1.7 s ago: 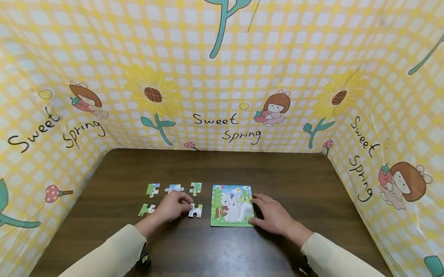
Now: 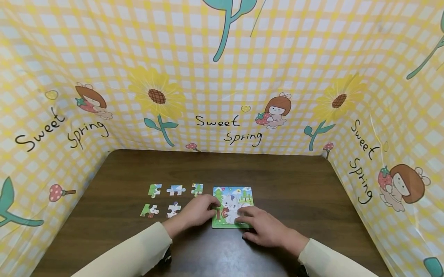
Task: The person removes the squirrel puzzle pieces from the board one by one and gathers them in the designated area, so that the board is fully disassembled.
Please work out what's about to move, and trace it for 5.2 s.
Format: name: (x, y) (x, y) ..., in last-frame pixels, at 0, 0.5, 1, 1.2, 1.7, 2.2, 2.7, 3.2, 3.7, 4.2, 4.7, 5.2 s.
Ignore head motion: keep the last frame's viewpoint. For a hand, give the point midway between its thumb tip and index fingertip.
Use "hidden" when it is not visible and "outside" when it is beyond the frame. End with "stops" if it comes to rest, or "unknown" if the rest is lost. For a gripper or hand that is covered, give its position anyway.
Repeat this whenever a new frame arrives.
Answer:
green and brown corner puzzle piece: (221, 218) (222, 217) (222, 217) (222, 217) (222, 216) (220, 216) (188, 220) (156, 228) (143, 232) stops
left hand: (211, 208) (214, 210) (215, 210) (215, 211) (215, 209) (213, 207) (186, 208) (155, 216) (144, 221) (143, 221) (155, 210) (207, 204)

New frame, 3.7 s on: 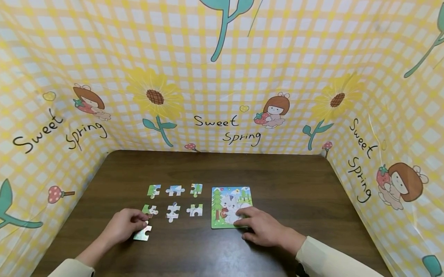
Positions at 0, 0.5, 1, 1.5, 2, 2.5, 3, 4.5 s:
white puzzle piece with a straight edge: (231, 219) (231, 219) (231, 219) (231, 219) (231, 219) (234, 218) (234, 218) (218, 215)
left hand: (143, 221) (142, 221) (154, 211) (206, 204) (224, 208) (225, 210) (226, 212) (213, 206)
right hand: (230, 228) (230, 228) (230, 228) (236, 225) (243, 222) stops

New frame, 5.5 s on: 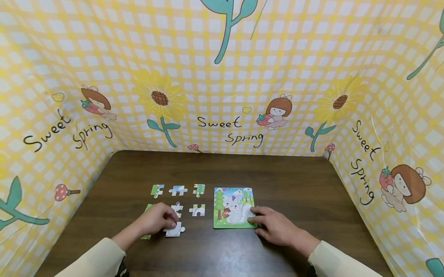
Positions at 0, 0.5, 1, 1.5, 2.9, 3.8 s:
left hand: (171, 223) (168, 223) (170, 207) (169, 208) (235, 215) (237, 213)
right hand: (244, 223) (244, 224) (244, 223) (244, 223) (244, 213) (244, 212)

